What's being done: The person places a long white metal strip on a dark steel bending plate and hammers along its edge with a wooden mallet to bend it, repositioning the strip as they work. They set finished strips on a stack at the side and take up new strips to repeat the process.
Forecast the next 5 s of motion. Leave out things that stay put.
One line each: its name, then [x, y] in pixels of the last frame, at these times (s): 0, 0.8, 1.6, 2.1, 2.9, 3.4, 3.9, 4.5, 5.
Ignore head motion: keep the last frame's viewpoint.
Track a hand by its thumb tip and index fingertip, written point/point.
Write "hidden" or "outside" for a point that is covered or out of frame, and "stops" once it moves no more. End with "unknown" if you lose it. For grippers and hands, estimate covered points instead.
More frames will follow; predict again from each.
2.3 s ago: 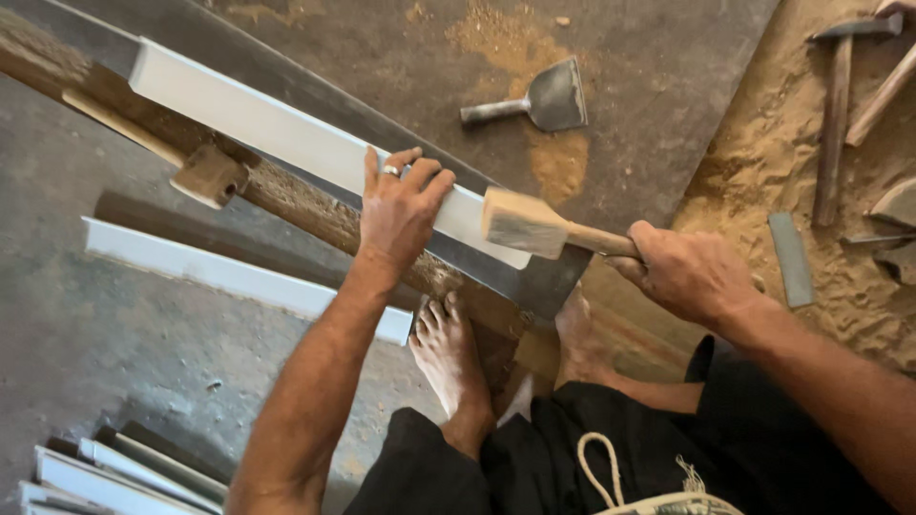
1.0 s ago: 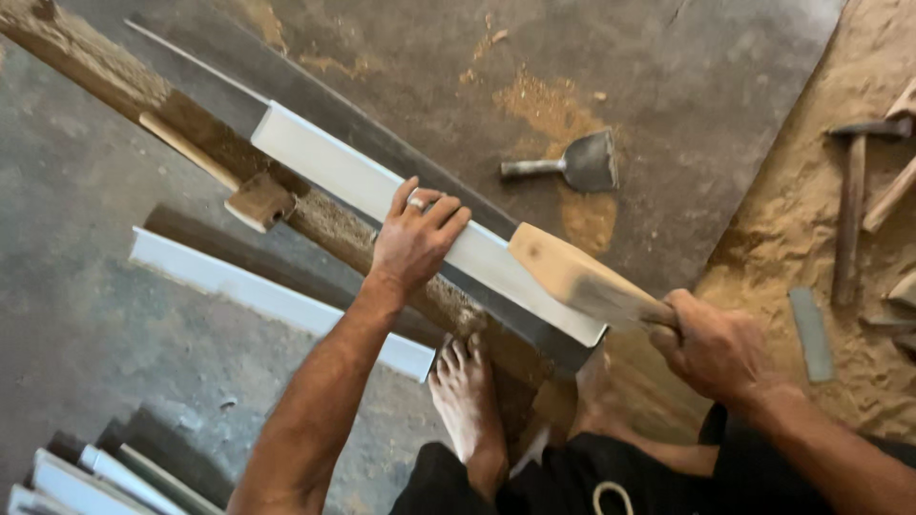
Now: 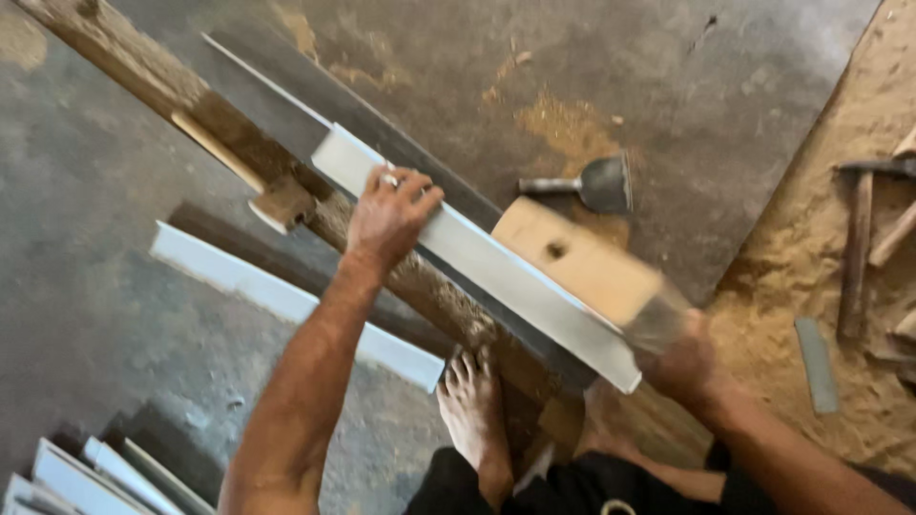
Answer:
large wooden mallet: [590, 275] [510, 211] [432, 161] [408, 147] [450, 179] [546, 225] [570, 237] [663, 264] [695, 235]
long white metal strip: [475, 257] [503, 270] [522, 290] [520, 291] [521, 285] [497, 265] [453, 249] [409, 240] [437, 235]
long thin metal bar: [494, 240] [515, 254] [521, 261] [519, 262] [528, 261] [524, 257] [491, 247] [443, 232] [465, 238]
left hand: [425, 206]/[439, 193] [358, 184]/[333, 144] [382, 200]/[356, 158] [384, 198]/[358, 156] [368, 186]/[325, 142] [352, 179]/[317, 149] [299, 171]/[276, 158] [257, 180]/[231, 170] [277, 161]/[268, 137]
right hand: [613, 315]/[633, 314] [569, 282]/[592, 283] [502, 235]/[533, 245] [477, 216]/[504, 217] [521, 240]/[546, 248] [578, 268]/[593, 268] [622, 300]/[647, 298] [719, 332]/[720, 322] [754, 280]/[775, 252]

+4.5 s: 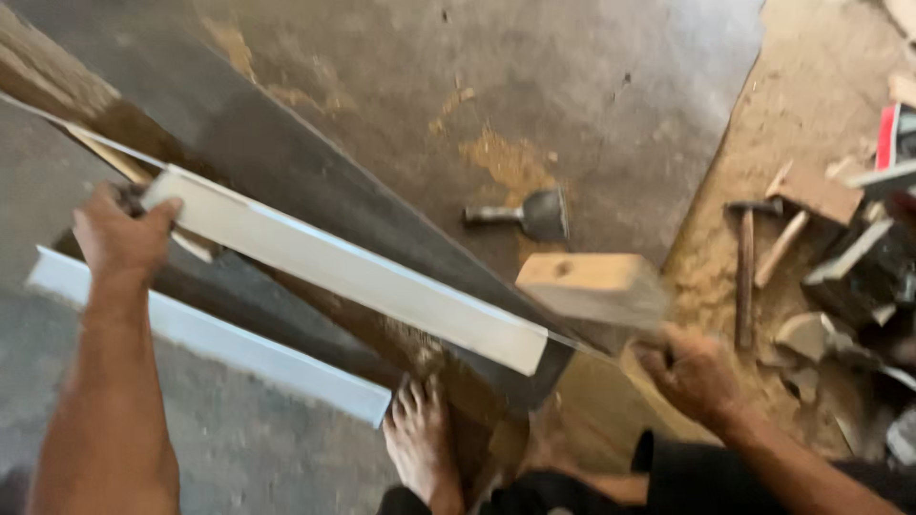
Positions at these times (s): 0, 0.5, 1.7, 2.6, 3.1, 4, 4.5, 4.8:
large wooden mallet: [594, 290] [622, 263] stops
wide steel chisel: [527, 216] [527, 216] [315, 80] [315, 93] [344, 130] [427, 200] [450, 204] [451, 213]
long white metal strip: [351, 269] [379, 266] [378, 209] [379, 218] [380, 227] [401, 234] [387, 232] [373, 238]
long thin metal bar: [386, 260] [409, 269] [383, 205] [384, 214] [386, 225] [416, 240] [403, 228] [384, 229]
left hand: [178, 204]/[144, 193] [205, 186]/[193, 159] [251, 143]/[279, 155] [250, 155]/[284, 173] [250, 161]/[281, 172] [354, 181]/[273, 178] [307, 190]/[249, 164] [281, 173]/[239, 149]
right hand: [644, 351]/[643, 341] [667, 303]/[681, 278] [293, 62]/[307, 96] [281, 86]/[298, 114] [315, 131]/[329, 153] [391, 191]/[406, 208] [407, 194]/[425, 211] [409, 203]/[431, 219]

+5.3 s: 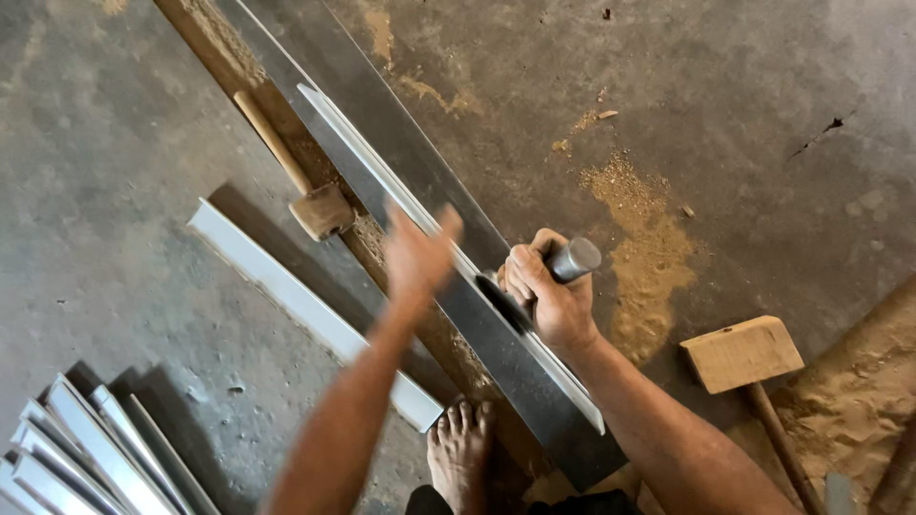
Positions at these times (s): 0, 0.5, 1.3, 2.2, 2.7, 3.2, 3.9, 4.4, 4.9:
large wooden mallet: [743, 358] [743, 358] [743, 358] [743, 358] [743, 358] [743, 358] [743, 358] [709, 417] [669, 401]
wide steel chisel: [547, 272] [559, 291] [545, 294] [650, 259] stops
long white metal strip: [455, 260] [403, 214] [387, 185] [434, 239] [454, 249] [516, 289] [521, 265] [523, 269] [514, 269]
long thin metal bar: [467, 262] [420, 212] [408, 188] [476, 230] [502, 237] [554, 315] [546, 294] stops
left hand: [447, 210]/[384, 192] [402, 201]/[356, 169] [386, 184]/[344, 164] [442, 228]/[380, 175] [347, 206]/[284, 164] [532, 314]/[532, 285] [529, 259]/[520, 253] [524, 254]/[512, 249] [522, 251]/[512, 245]
right hand: [521, 252]/[533, 272] [518, 273]/[539, 295] [503, 290]/[527, 308] [567, 279]/[574, 287] [577, 268]/[588, 268] [616, 421]/[619, 379] [708, 366]/[734, 359] [744, 505]/outside [711, 490]/[731, 494]

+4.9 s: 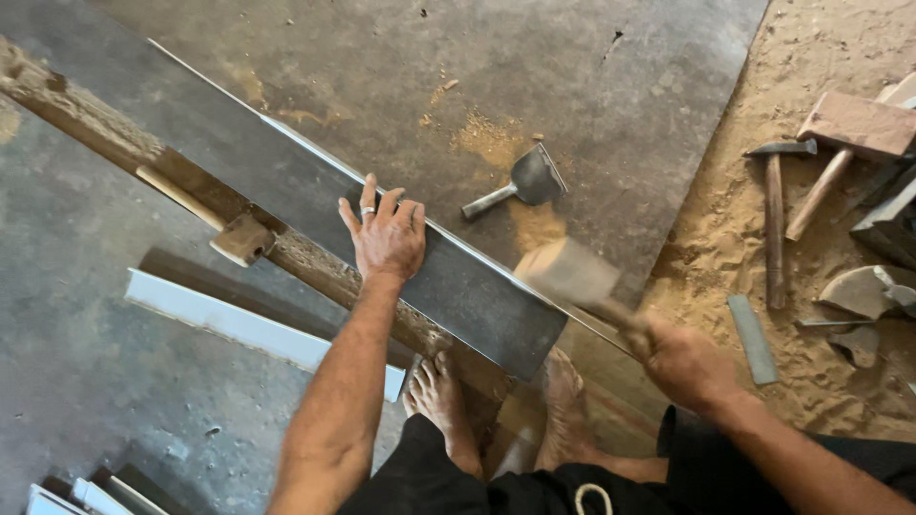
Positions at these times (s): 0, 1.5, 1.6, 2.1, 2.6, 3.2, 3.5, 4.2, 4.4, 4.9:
large wooden mallet: [570, 276] [473, 193] [476, 194] [424, 165] [401, 91] outside outside [647, 169] [662, 185] [478, 142]
long white metal strip: [401, 209] [400, 205] [401, 212] [418, 216] [415, 210] [416, 209] [413, 203] [417, 170] [413, 205] [397, 240]
long thin metal bar: [429, 223] [443, 232] [433, 228] [440, 229] [434, 223] [426, 214] [423, 210] [434, 155] [427, 185] [407, 222]
left hand: [421, 209]/[414, 210] [436, 235]/[424, 231] [496, 276]/[478, 247] [513, 286]/[495, 263] [516, 280]/[492, 270] [519, 280]/[498, 264] [521, 281]/[502, 264] [533, 225]/[500, 198] [533, 261]/[500, 234] [429, 235]/[384, 175]
right hand: [634, 339]/[653, 337] [521, 254]/[541, 258] [523, 259]/[541, 259] [501, 234]/[522, 234] [434, 180]/[454, 175] [348, 116]/[371, 123] [304, 84]/[328, 101] [642, 274]/[671, 262] [647, 275]/[673, 268] [530, 232]/[544, 226]

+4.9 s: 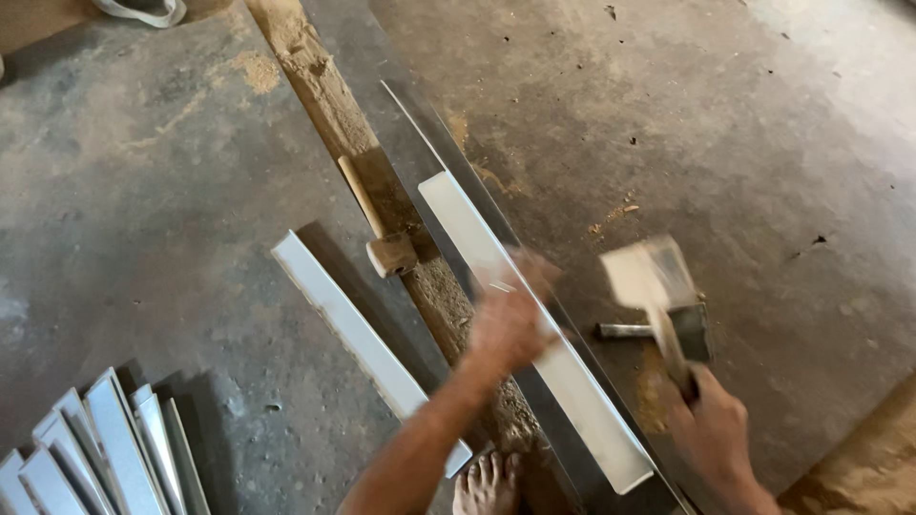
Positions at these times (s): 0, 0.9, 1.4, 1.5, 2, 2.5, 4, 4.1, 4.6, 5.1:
large wooden mallet: [648, 278] [482, 163] [555, 297] [581, 330] [660, 461] [737, 409] stops
long white metal strip: [534, 329] [525, 313] [522, 311] [524, 307] [522, 304] [490, 359] outside outside outside hidden
long white metal strip: [369, 352] [369, 352] [369, 352] [369, 352] [369, 352] [369, 352] [369, 352] [369, 352] [363, 347] [498, 298]
long thin metal bar: [551, 318] [546, 311] [540, 316] [534, 310] [526, 308] [500, 348] [527, 360] [543, 323] [546, 277] [496, 263]
left hand: [567, 340]/[551, 266] [499, 295]/[458, 216] [493, 292]/[455, 215] [492, 291]/[452, 215] [487, 292]/[451, 214] [429, 342]/[436, 332] outside outside [385, 332]/[377, 347] [516, 301]/[517, 296]
right hand: [661, 384]/[675, 384] [532, 238]/[531, 208] [630, 402]/[630, 363] [652, 441]/[656, 402] outside [638, 481]/[643, 447] [513, 491]/[514, 467] [545, 486]/[544, 463] [745, 488]/[746, 474] outside/[645, 510]

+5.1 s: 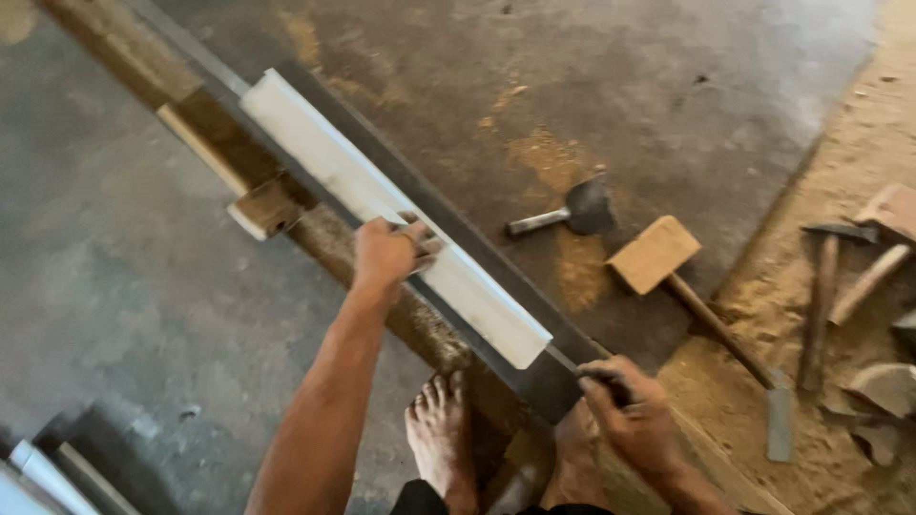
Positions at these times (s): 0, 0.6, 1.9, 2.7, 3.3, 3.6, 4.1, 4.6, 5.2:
large wooden mallet: [655, 257] [655, 257] [577, 333] [580, 286] [497, 260] [502, 256] [606, 253] [494, 255] [528, 236]
long white metal strip: [394, 217] [396, 214] [392, 212] [394, 220] [392, 235] [393, 233] [417, 257] [429, 272] [464, 296]
long thin metal bar: [386, 180] [414, 210] [416, 204] [416, 206] [417, 220] [419, 221] [448, 247] [455, 256] [482, 275]
left hand: [421, 216]/[422, 211] [478, 276]/[488, 271] [481, 271]/[491, 264] [393, 177]/[326, 151] [386, 186]/[338, 166] [388, 186]/[340, 166] [405, 199]/[355, 184] [387, 189]/[347, 178] [331, 174]/[285, 148]
right hand: [587, 382]/[584, 374] [643, 347]/[662, 337] [642, 395]/[650, 389] [649, 386]/[663, 386] [574, 348]/[591, 346] [577, 343]/[595, 346] [650, 361]/[654, 362] [548, 322]/[572, 318] [584, 326]/[603, 329]

